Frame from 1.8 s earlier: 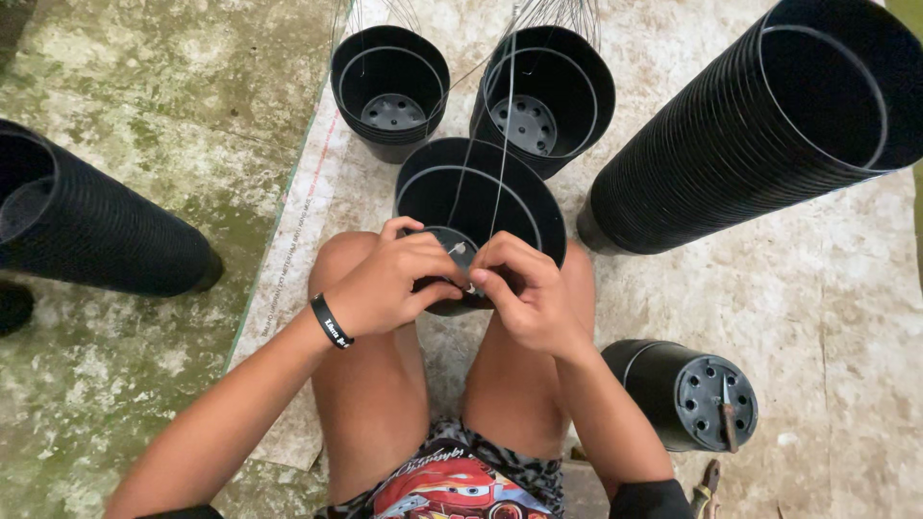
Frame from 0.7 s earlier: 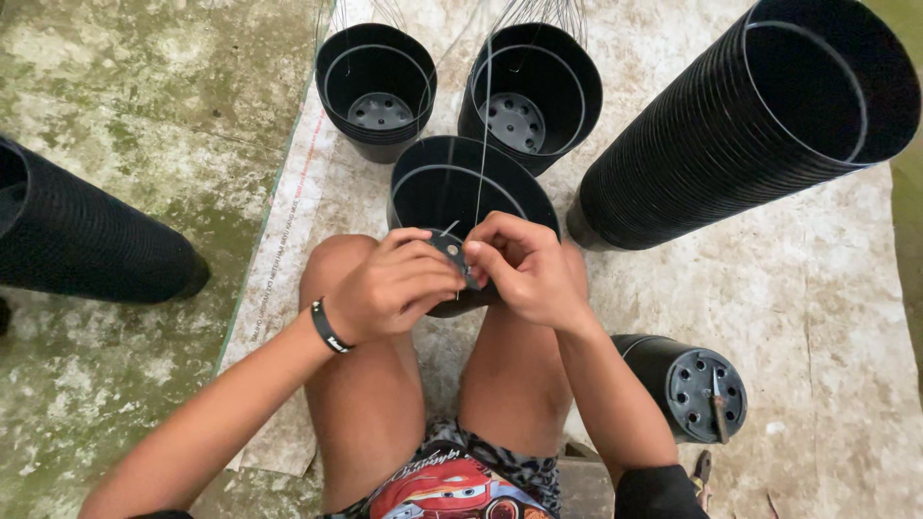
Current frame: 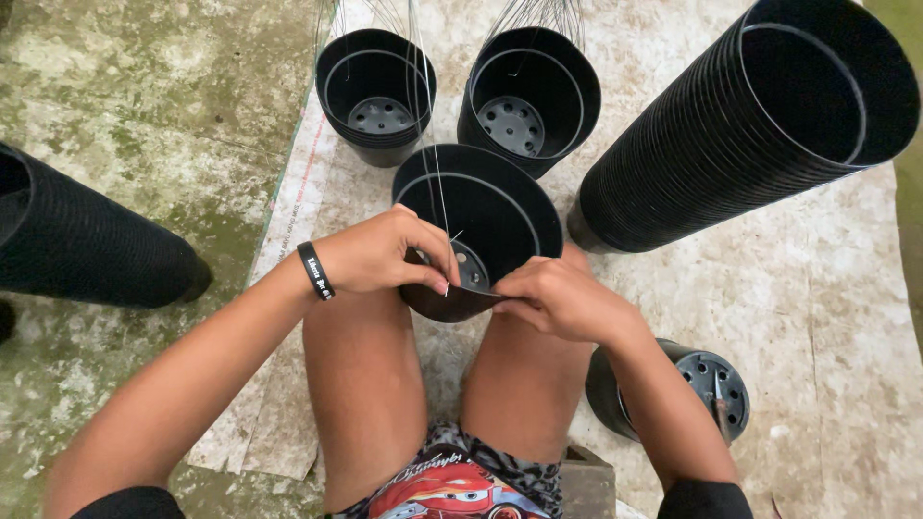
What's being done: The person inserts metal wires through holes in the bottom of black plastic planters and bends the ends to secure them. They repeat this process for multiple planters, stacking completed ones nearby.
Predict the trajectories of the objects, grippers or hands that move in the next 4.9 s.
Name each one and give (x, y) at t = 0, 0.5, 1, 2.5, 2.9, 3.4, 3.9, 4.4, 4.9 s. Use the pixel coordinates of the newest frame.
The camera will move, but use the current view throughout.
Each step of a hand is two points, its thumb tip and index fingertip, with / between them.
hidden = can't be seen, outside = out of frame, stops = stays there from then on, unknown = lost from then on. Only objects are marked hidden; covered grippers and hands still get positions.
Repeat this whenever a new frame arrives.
black plastic planter: (476, 231) (476, 226) (501, 165) (474, 181) (457, 220) (509, 363) (462, 245) (472, 231) (467, 234)
three-strand wire hanger: (430, 144) (427, 132) (421, 83) (365, 81) (431, 106) (577, 79) (525, 126) (520, 132) (540, 127)
left hand: (444, 290)/(452, 282) (456, 266)/(449, 265) (434, 195)/(430, 193) (389, 211)/(391, 213) (368, 188)/(366, 154) (393, 259)/(411, 264) (465, 251)/(458, 238) (481, 281)/(476, 264) (476, 266)/(475, 260)
right hand: (501, 314)/(498, 302) (497, 299)/(504, 293) (470, 252)/(469, 253) (423, 269)/(421, 264) (486, 285)/(491, 279) (624, 320)/(605, 294) (502, 219)/(505, 207) (487, 246)/(492, 247) (489, 249)/(494, 255)

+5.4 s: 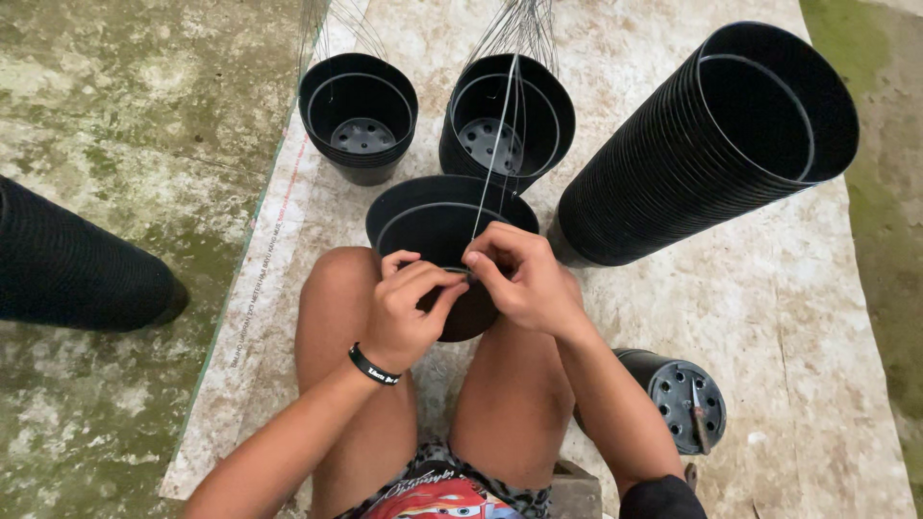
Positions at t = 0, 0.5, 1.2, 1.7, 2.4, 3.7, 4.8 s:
black plastic planter: (451, 252) (448, 250) (449, 249) (456, 235) (450, 186) (435, 319) (443, 311)
three-strand wire hanger: (500, 144) (470, 140) (493, 160) (484, 151) (469, 113) (375, 250) (430, 173)
left hand: (461, 283)/(457, 280) (453, 305)/(465, 291) (457, 306)/(462, 296) (453, 272)/(443, 270) (382, 216)/(364, 195) (395, 247)/(406, 239) (428, 112)/(442, 143)
right hand: (469, 256)/(472, 262) (456, 255)/(462, 262) (492, 319)/(481, 286) (484, 300)/(490, 286) (417, 256)/(416, 254) (516, 357)/(497, 340) (457, 404)/(445, 384)

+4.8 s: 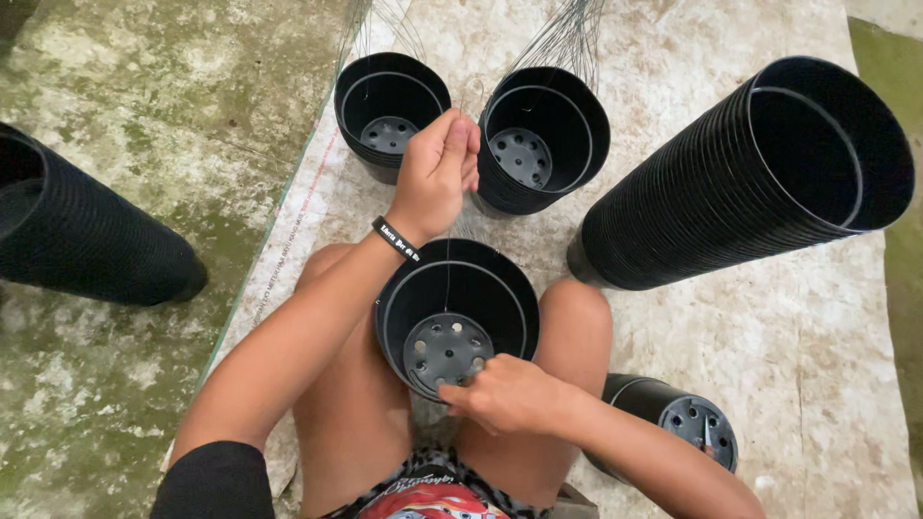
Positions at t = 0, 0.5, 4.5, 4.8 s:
black plastic planter: (457, 320) (456, 301) hidden hidden
three-strand wire hanger: (459, 180) (440, 151) hidden hidden
left hand: (463, 119)/(474, 152) (439, 83)/(457, 114) unknown
right hand: (461, 414)/(451, 392) (473, 390)/(441, 369) (423, 364)/(434, 347) (441, 375)/(457, 358)

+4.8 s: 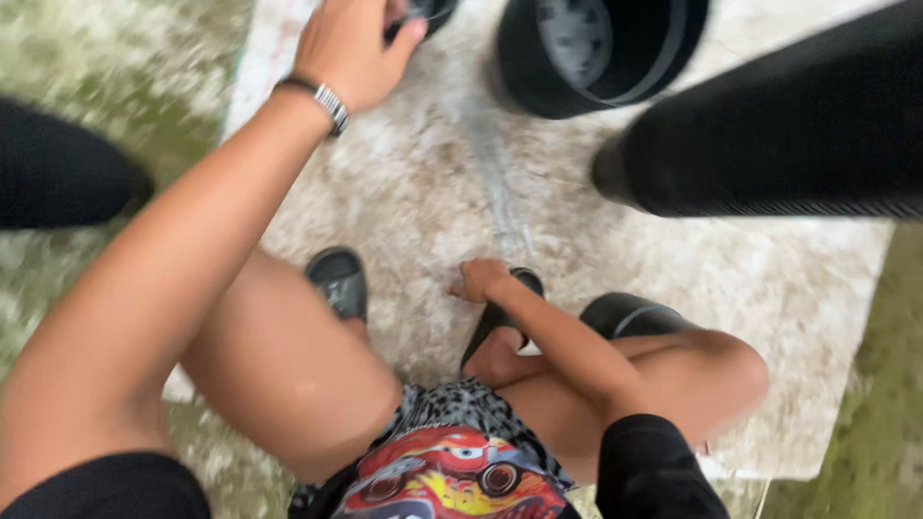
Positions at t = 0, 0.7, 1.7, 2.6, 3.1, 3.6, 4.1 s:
black plastic planter: hidden outside (915, 141) (442, 220) (463, 232) stops
three-strand wire hanger: hidden hidden (476, 255) (513, 147) (540, 175) (526, 186) (521, 185)
right hand: (440, 291)/(456, 271) (896, 139)/(895, 157) (810, 247)/(840, 249) (480, 219)/(480, 206) (536, 200)/(540, 180) (528, 202)/(523, 196) (538, 204)/(537, 205)

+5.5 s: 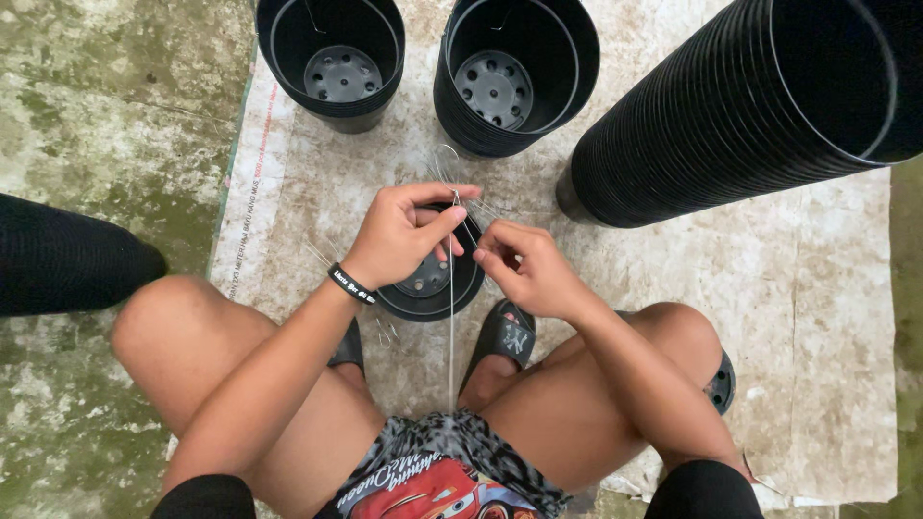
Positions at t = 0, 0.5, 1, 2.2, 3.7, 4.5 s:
three-strand wire hanger: (456, 238) (448, 231) (475, 223) (471, 222) (487, 222) (478, 220)
left hand: (457, 212)/(470, 193) (446, 221)/(459, 213) (470, 217)/(473, 216) (461, 210)/(467, 207) (481, 241)/(479, 232) (467, 218)/(469, 222)
right hand: (477, 257)/(488, 260) (489, 255)/(498, 257) (493, 244)/(496, 225) (484, 224)/(482, 222) (490, 203)/(494, 209) (480, 215)/(480, 208)

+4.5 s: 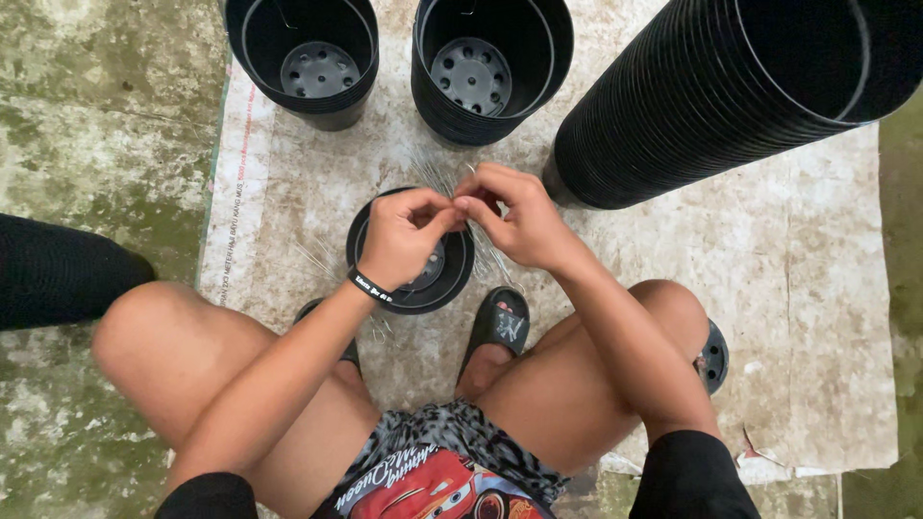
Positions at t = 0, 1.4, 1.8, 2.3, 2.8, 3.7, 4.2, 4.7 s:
black plastic planter: (410, 251) (410, 251) (410, 251) (410, 251) (410, 251) (410, 251) (411, 249) (421, 231)
three-strand wire hanger: (461, 209) (368, 153) (380, 145) (466, 194) (597, 153) (611, 169) (620, 154) (630, 145)
left hand: (451, 208)/(454, 212) (320, 106)/(322, 118) (368, 129)/(374, 129) (470, 202)/(467, 168) (402, 193)/(412, 220) (422, 217)/(409, 219) (420, 310)/(419, 301) (405, 272)/(408, 275)
right hand: (462, 203)/(462, 196) (488, 249)/(500, 249) (496, 263)/(495, 240) (471, 200)/(466, 196) (630, 127)/(621, 140) (644, 135)/(636, 153) (634, 139)/(633, 147) (665, 124)/(657, 137)

